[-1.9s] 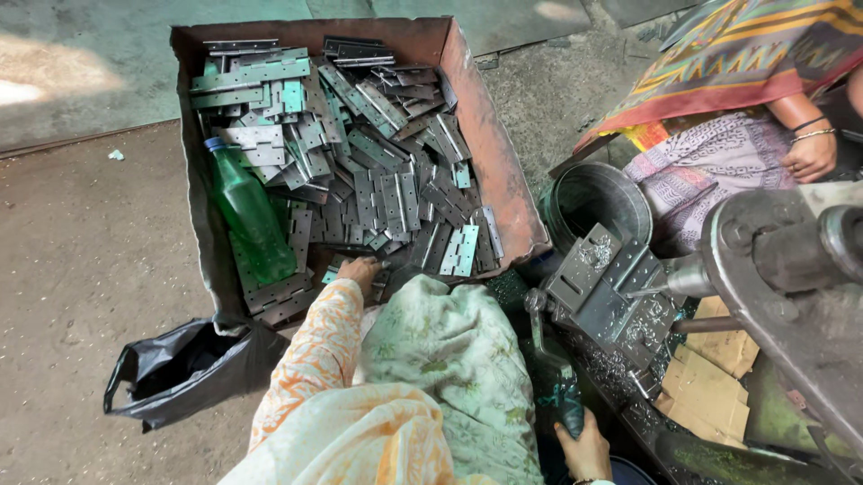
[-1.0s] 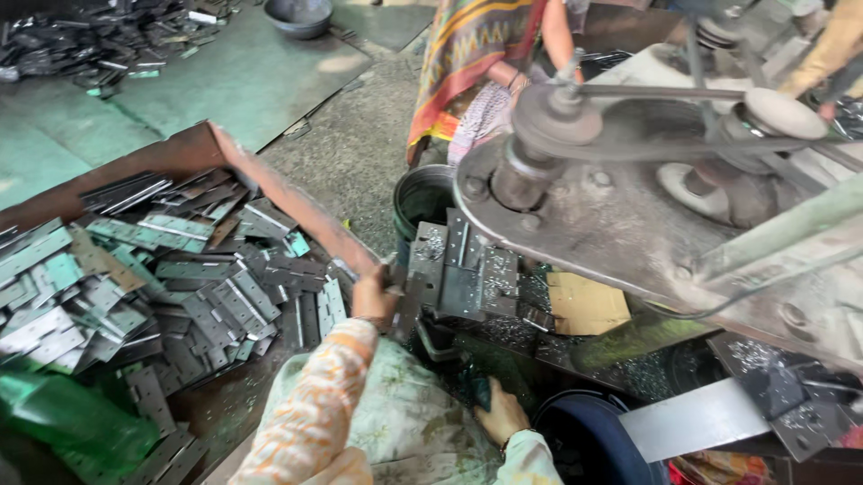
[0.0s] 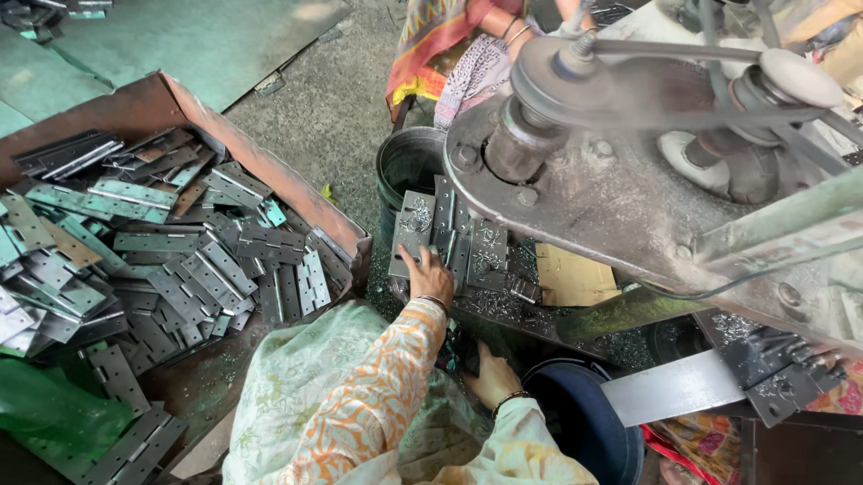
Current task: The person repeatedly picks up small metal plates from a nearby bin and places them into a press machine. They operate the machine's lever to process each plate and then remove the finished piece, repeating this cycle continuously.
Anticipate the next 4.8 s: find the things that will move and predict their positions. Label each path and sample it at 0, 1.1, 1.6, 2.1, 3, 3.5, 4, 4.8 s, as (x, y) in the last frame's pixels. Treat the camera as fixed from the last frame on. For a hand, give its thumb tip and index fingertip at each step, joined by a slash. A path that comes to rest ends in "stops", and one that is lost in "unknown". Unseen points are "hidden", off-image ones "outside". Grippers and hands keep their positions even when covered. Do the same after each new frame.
dark steel hinge: (452, 256) (447, 235) (449, 225) (451, 221) (447, 226) (447, 277) (484, 279) (449, 256)
left hand: (450, 280)/(439, 270) (445, 278)/(437, 266) (443, 258)/(439, 244) (443, 250)/(442, 234) (437, 259)/(438, 240) (433, 313)/(436, 290) (435, 287)/(445, 271) (443, 294)/(438, 280)
right hand: (466, 376)/(483, 339) (454, 389)/(472, 355) (466, 384)/(480, 350) (463, 384)/(479, 351) (464, 385)/(479, 353) (464, 383)/(478, 353) (501, 305)/(502, 299) (467, 378)/(479, 338)

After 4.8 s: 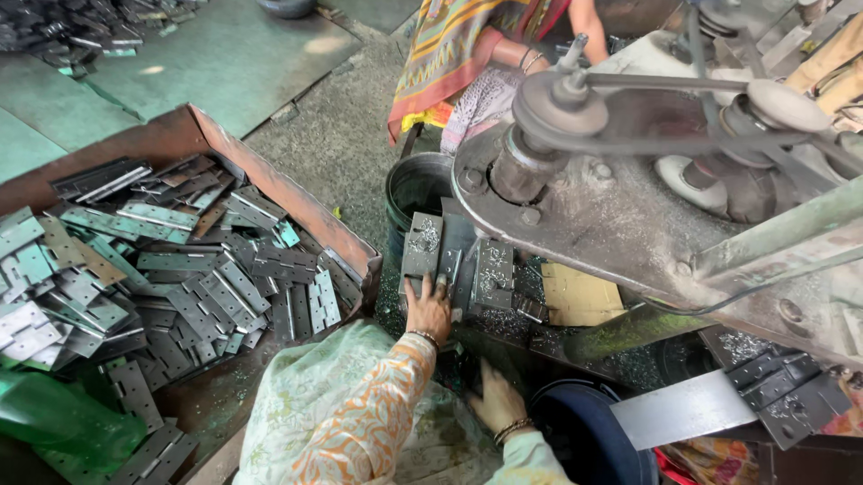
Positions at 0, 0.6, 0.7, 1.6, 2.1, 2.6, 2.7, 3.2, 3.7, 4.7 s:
dark steel hinge: (456, 272) (453, 266) (453, 265) (456, 248) (454, 244) (457, 227) (459, 225) (458, 237) stops
dark steel hinge: (291, 313) (291, 313) (291, 313) (291, 313) (291, 313) (291, 313) (291, 313) (291, 313) (285, 311) (453, 291)
machine lever with green grip: (467, 373) (465, 375) (463, 379) (463, 380) (454, 390) (468, 373) (465, 376) (470, 379) (476, 374) (468, 380)
left hand: (449, 309)/(445, 295) (447, 308)/(442, 291) (448, 307)/(441, 291) (454, 286)/(447, 274) (448, 284)/(446, 270) (453, 273)/(448, 255) (455, 269)/(450, 255) (417, 286)/(415, 265) (283, 322)/(263, 314) (438, 311)/(433, 288)
right hand: (471, 393)/(484, 354) (469, 401)/(483, 367) (464, 400)/(481, 368) (454, 406)/(471, 371) (452, 407)/(469, 375) (470, 396)/(486, 364) stops

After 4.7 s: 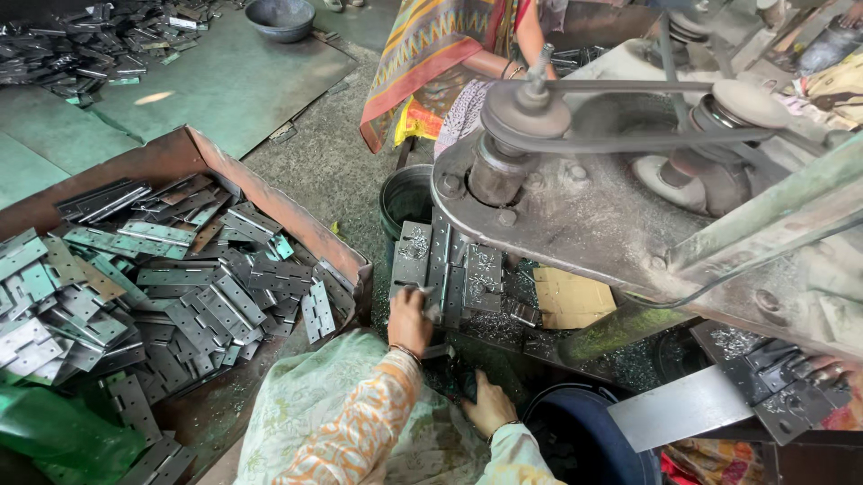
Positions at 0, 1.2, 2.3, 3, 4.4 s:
dark steel hinge: (449, 242) (449, 223) hidden hidden hidden
dark steel hinge: (444, 294) (444, 267) (445, 256) (449, 250) (448, 232)
left hand: (430, 314)/(425, 293) (443, 298)/(438, 288) (449, 298)/(442, 287) (444, 288)/(445, 276) (444, 266)/(440, 253)

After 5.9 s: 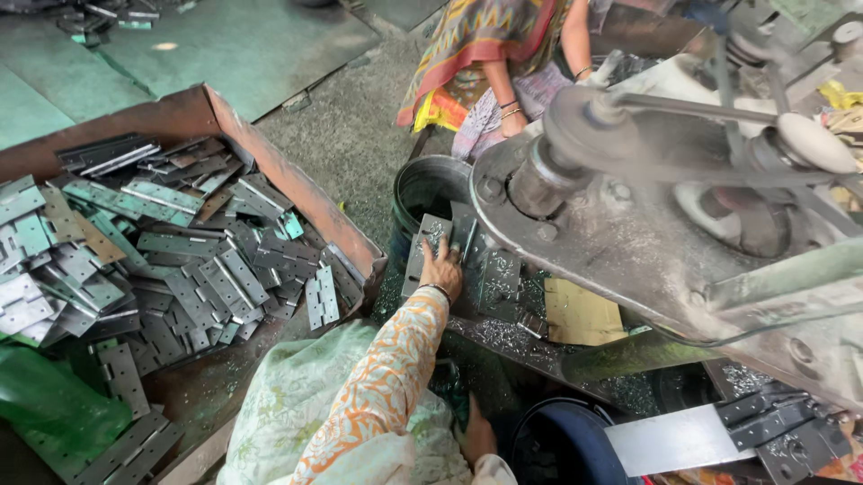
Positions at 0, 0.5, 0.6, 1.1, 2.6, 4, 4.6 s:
dark steel hinge: (469, 242) (451, 295) (451, 299) (465, 302) (462, 276) (465, 271) (460, 265)
machine lever with green grip: (457, 399) (464, 396) (464, 401) (474, 387) (460, 397) (465, 401) (459, 415)
left hand: (455, 277)/(455, 261) (439, 337)/(439, 315) (435, 341)/(437, 319) (451, 328)/(455, 310) (451, 323)/(453, 302) (464, 316)/(454, 304) (474, 310)/(462, 300)
right hand: (452, 418)/(473, 384) (468, 420)/(483, 385) (467, 425)/(484, 388) (485, 373)/(496, 363) (459, 426)/(478, 393) (466, 426)/(484, 391) (454, 425)/(476, 389)

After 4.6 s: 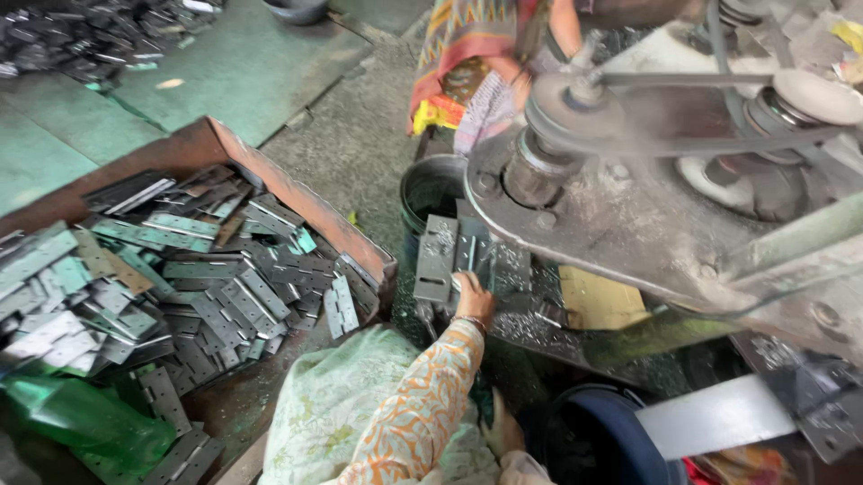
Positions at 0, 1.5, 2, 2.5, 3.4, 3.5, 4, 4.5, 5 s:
dark steel hinge: (473, 256) (481, 247) (480, 244) (480, 241) (480, 241) (480, 241) (480, 241) (481, 232) (481, 223)
shiny steel hinge: (340, 307) (340, 307) (340, 307) (340, 307) (329, 312) (327, 315) (404, 295) (478, 289) (475, 276)
machine lever with green grip: (484, 401) (490, 394) (487, 398) (494, 392) (503, 382) (503, 382) (497, 375) (498, 376) (489, 391)
left hand: (490, 298)/(477, 290) (472, 297)/(473, 272) (468, 281)/(464, 267) (428, 291)/(427, 266) (327, 315)/(315, 302) (313, 322)/(299, 309) (381, 319)/(366, 286) (467, 324)/(467, 301) (473, 305)/(466, 295)
right hand: (480, 411)/(499, 375) (488, 419)/(505, 383) (485, 419)/(503, 382) (491, 409)/(509, 375) (498, 403)/(510, 364) (498, 404)/(510, 365) (497, 398)/(512, 370) (497, 396)/(512, 367) (489, 412)/(506, 378)

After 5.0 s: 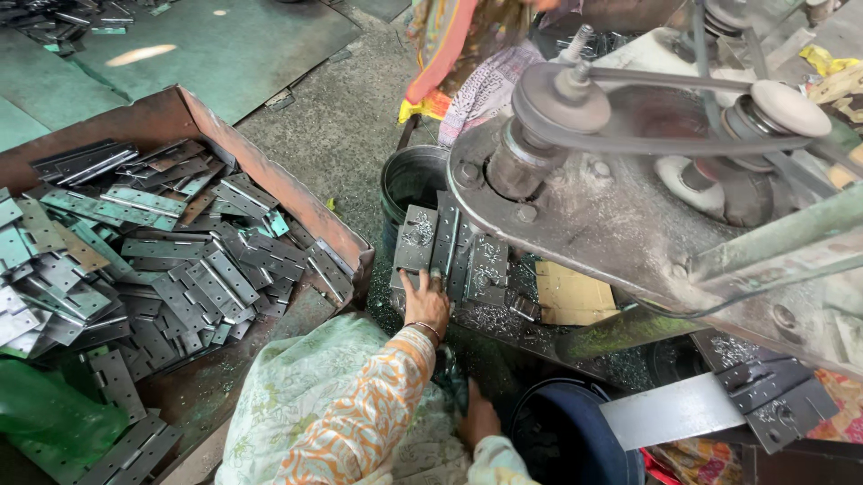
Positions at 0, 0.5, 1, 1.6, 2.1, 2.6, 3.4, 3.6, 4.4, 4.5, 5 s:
shiny steel hinge: (448, 269) (448, 268) (446, 260) (448, 240) (449, 239) (452, 237) (452, 223) (459, 225) (449, 279) (448, 286) (467, 293)
machine lever with green grip: (456, 384) (466, 368) (452, 375) (456, 368) (457, 382) (463, 367) (462, 374) (458, 385) (464, 374) (462, 378) (456, 365)
left hand: (445, 298)/(438, 287) (444, 301)/(441, 288) (447, 296)/(438, 277) (451, 280)/(444, 265) (450, 284)/(441, 268) (445, 275)/(444, 262) (445, 251)/(443, 235) (447, 249)/(446, 234) (431, 322)/(434, 299) (430, 324)/(433, 303) (426, 303)/(432, 286)
right hand: (455, 405)/(473, 372) (467, 393)/(482, 359) (450, 398)/(467, 363) (455, 395)/(471, 362) (454, 395)/(472, 361) (464, 394)/(479, 360) (459, 392)/(478, 362) (448, 398)/(468, 366) (465, 394)/(477, 362) (463, 397)/(477, 365) (486, 327)/(490, 317)

